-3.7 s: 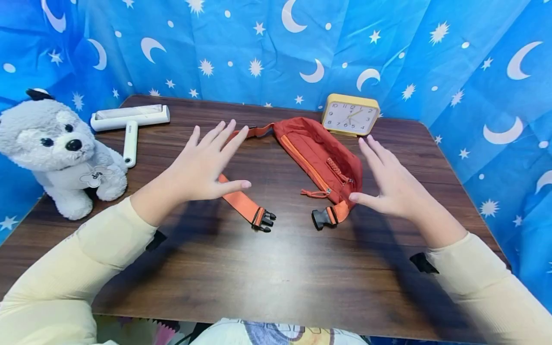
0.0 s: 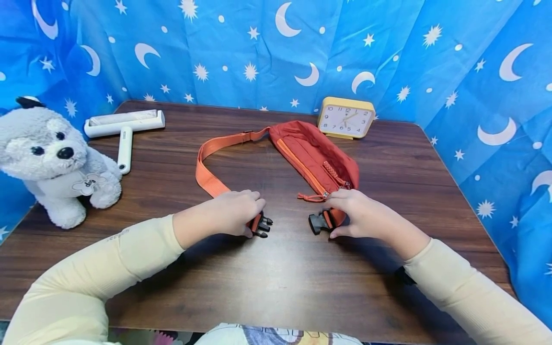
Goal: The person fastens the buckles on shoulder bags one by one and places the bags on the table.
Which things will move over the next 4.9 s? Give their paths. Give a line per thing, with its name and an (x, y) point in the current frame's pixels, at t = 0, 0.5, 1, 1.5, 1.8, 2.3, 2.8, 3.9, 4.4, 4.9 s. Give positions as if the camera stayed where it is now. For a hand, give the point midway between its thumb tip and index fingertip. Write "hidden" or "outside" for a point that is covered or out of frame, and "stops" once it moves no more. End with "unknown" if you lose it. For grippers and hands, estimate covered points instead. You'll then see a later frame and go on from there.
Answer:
left hand: (258, 224) (259, 226) (259, 226) (260, 224) (259, 223) (256, 222) (256, 217) (260, 215) stops
right hand: (328, 223) (329, 224) (328, 223) (327, 221) (328, 220) (329, 216) (330, 212) stops

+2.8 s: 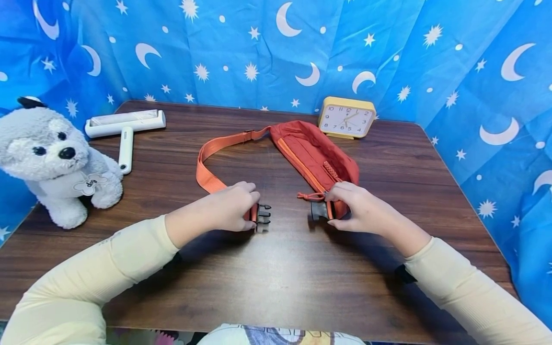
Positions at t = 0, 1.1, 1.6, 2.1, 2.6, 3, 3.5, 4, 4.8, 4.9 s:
left hand: (257, 217) (261, 215) (263, 214) (264, 214) (265, 212) (268, 212) (270, 211) (273, 211) stops

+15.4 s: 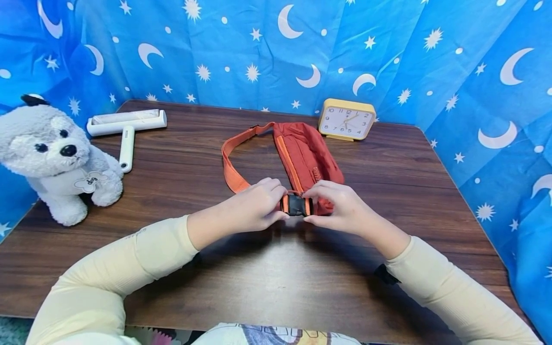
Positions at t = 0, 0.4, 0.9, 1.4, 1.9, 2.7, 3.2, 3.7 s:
left hand: (291, 207) (290, 210) (287, 210) (280, 215) (278, 221) (276, 226) stops
right hand: (309, 209) (309, 211) (306, 211) (302, 215) (296, 219) (295, 224) stops

